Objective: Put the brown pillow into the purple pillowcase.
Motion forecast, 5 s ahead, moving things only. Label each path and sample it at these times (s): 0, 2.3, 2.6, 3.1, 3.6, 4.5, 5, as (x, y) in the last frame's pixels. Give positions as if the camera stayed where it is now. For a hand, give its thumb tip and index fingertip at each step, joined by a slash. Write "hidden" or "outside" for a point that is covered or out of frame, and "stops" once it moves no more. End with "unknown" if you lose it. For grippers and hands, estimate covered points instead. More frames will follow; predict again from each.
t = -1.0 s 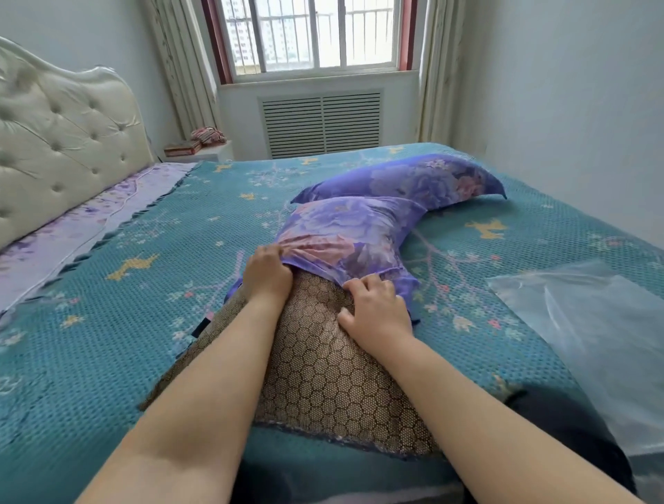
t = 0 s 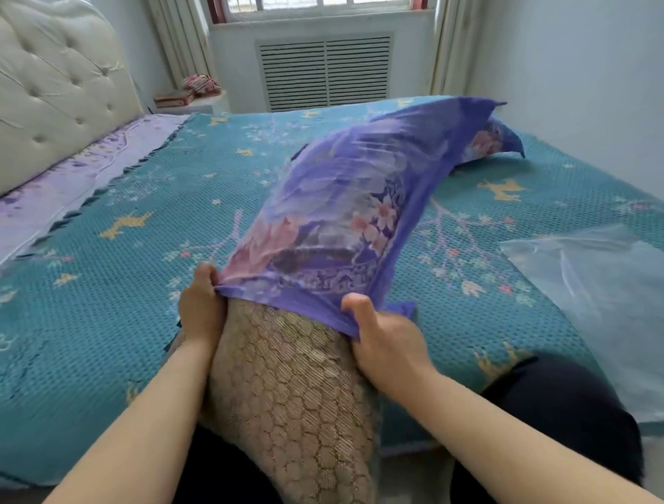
brown patterned pillow: (296, 385) (348, 262) (363, 296) (365, 304) (383, 316) (396, 344) (376, 307)
purple floral pillowcase: (342, 218) (339, 105) (329, 193) (319, 197) (367, 188) (371, 213) (373, 192)
left hand: (217, 281)/(217, 283) (258, 243)/(279, 238) (271, 228)/(246, 220) (343, 230)/(348, 239) (323, 258)/(323, 241) (332, 269)/(327, 262) (306, 233)/(302, 229)
right hand: (362, 332)/(350, 303) (221, 176)/(222, 138) (323, 254)/(327, 224) (382, 205)/(363, 166) (392, 250)/(400, 233) (441, 256)/(440, 247) (459, 218)/(460, 222)

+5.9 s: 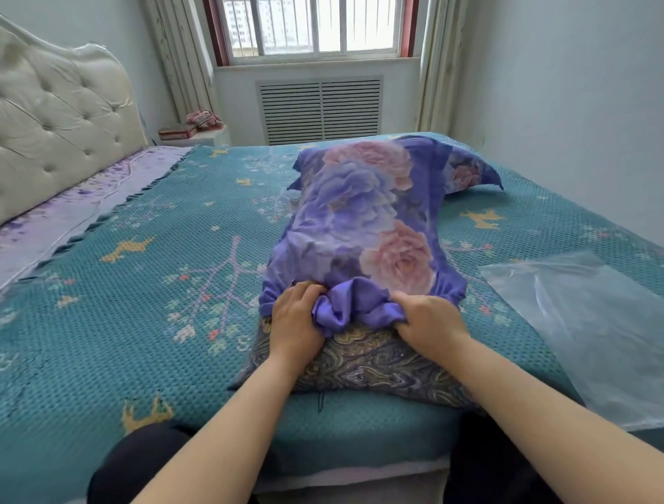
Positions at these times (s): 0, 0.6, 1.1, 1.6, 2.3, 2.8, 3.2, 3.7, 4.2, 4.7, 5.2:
brown patterned pillow: (363, 353) (378, 365) (417, 408) (395, 413) (363, 420) hidden hidden hidden (402, 258) (299, 292) (289, 281)
purple floral pillowcase: (363, 229) (359, 264) (370, 282) (374, 290) (383, 283) (384, 301) (371, 297) (371, 288) (375, 220) (304, 218) (296, 219)
left hand: (329, 313)/(322, 299) (242, 354)/(249, 322) (231, 389)/(234, 388) (255, 373)/(268, 350) (242, 391)/(253, 370) (251, 346)/(257, 319) (377, 405)/(374, 327) (333, 376)/(276, 312) (351, 356)/(360, 346) (254, 318)/(229, 282) (238, 345)/(222, 323)
right hand: (396, 314)/(391, 303) (453, 315)/(447, 283) (454, 393)/(439, 395) (383, 379)/(384, 343) (390, 400)/(391, 402) (408, 415)/(389, 408) (407, 341)/(401, 337) (401, 354)/(410, 348) (340, 297)/(343, 267) (358, 302)/(378, 294) (346, 287)/(348, 290)

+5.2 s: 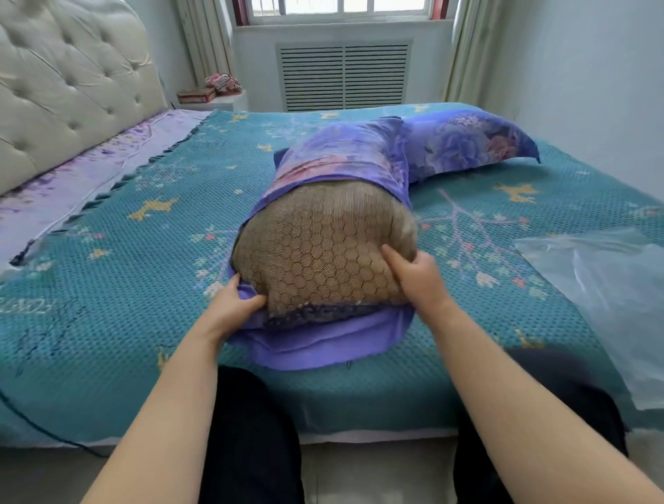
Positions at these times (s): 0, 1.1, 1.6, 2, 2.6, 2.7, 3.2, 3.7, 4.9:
brown patterned pillow: (324, 239) (342, 268) (354, 278) (350, 271) (367, 249) (370, 256) (364, 246) (343, 242) (346, 235)
purple floral pillowcase: (337, 171) (340, 195) (320, 195) (312, 197) (312, 200) (312, 199) (312, 199) (338, 300) (354, 296)
left hand: (272, 300)/(253, 279) (298, 223)/(303, 211) (324, 226)/(310, 251) (304, 244)/(306, 249) (293, 256)/(275, 242) (287, 269)/(258, 268) (284, 266)/(302, 269) (310, 302)/(295, 275) (341, 299)/(337, 291)
right hand: (384, 246)/(384, 251) (362, 259)/(362, 232) (382, 225)/(410, 206) (382, 210)/(375, 202) (309, 271)/(312, 249) (299, 323)/(307, 281) (320, 325)/(324, 257) (331, 218)/(357, 179) (305, 224)/(303, 173)

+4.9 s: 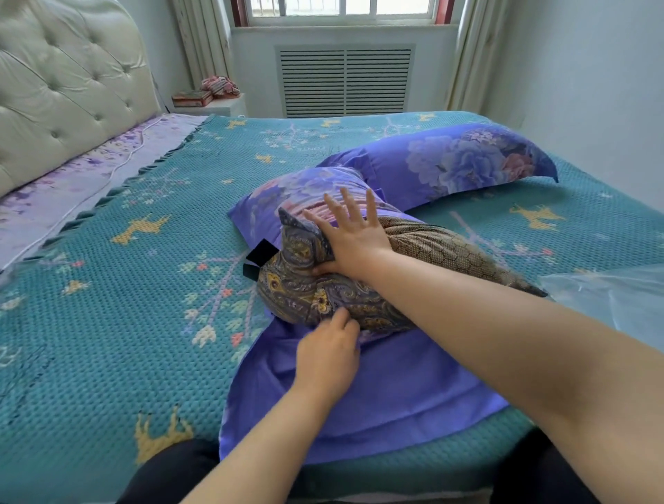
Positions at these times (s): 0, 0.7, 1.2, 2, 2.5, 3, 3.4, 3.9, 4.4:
brown patterned pillow: (358, 281) (403, 270) (399, 300) (397, 303) (381, 274) (362, 260) (368, 253) (375, 228) (368, 256)
purple floral pillowcase: (368, 358) (327, 300) (325, 256) (335, 251) (333, 237) (313, 223) (332, 231) (338, 265) (363, 284)
left hand: (352, 357)/(347, 350) (316, 279)/(323, 263) (317, 301)/(306, 301) (332, 330)/(316, 326) (412, 383)/(409, 286) (346, 255)/(342, 220) (368, 277)/(359, 264) (391, 290)/(389, 236) (434, 300)/(394, 308)
right hand: (310, 268)/(308, 207) (336, 271)/(321, 244) (338, 306)/(320, 253) (401, 314)/(422, 269) (465, 283)/(447, 301) (407, 263)/(373, 281) (442, 259)/(415, 278) (418, 285)/(408, 272) (420, 285)/(418, 251)

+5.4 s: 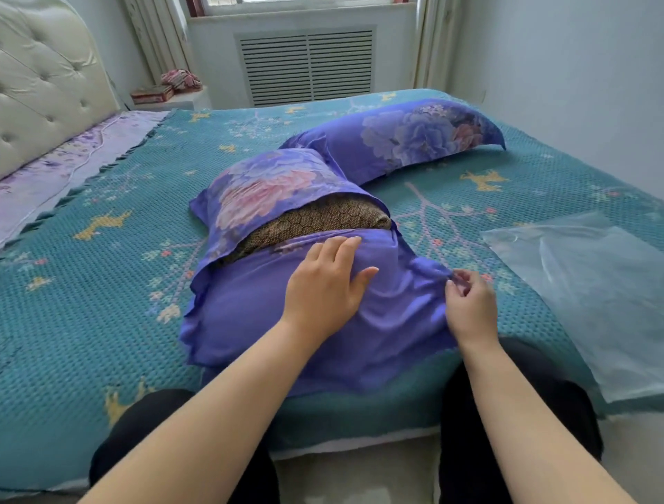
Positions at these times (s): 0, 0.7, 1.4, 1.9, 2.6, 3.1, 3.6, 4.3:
brown patterned pillow: (316, 220) (318, 225) (322, 232) (312, 244) (324, 238) (314, 238) (299, 230) (293, 230)
purple floral pillowcase: (311, 255) (304, 263) (305, 273) (293, 273) (303, 273) (305, 283) (299, 269) (280, 270)
left hand: (368, 267)/(352, 247) (347, 264)/(353, 247) (366, 276)/(358, 275) (332, 261)/(333, 275) (329, 245)/(331, 244) (323, 257)/(322, 266) (216, 283)/(209, 288) (252, 325)/(247, 323)
right hand: (446, 281)/(450, 283) (418, 320)/(413, 319) (395, 311)/(390, 337) (344, 306)/(349, 284) (375, 350)/(418, 339) (401, 304)/(407, 287) (240, 368)/(244, 343) (257, 270)/(269, 273)

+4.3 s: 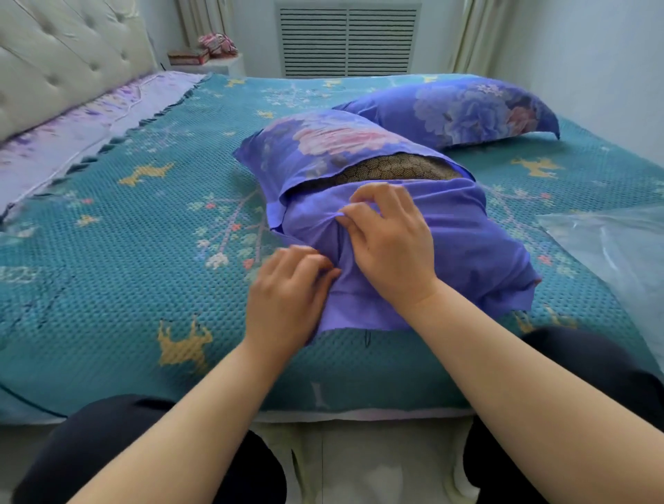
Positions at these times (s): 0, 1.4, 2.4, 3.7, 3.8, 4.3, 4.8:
brown patterned pillow: (384, 169) (371, 173) (377, 179) (384, 178) (403, 172) (347, 176) hidden
purple floral pillowcase: (379, 203) (364, 208) (343, 222) (345, 229) (350, 227) (370, 218) (377, 214)
left hand: (327, 266)/(321, 264) (325, 312)/(276, 266) (272, 272)/(266, 306) (301, 249)/(294, 258) (338, 272)/(327, 278) (330, 253)/(306, 264) (335, 201)/(317, 197)
right hand: (342, 208)/(349, 215) (291, 233)/(302, 233) (280, 204)/(297, 197) (278, 229)/(308, 224) (284, 233)/(305, 222) (362, 200)/(378, 186) (368, 176)/(385, 174)

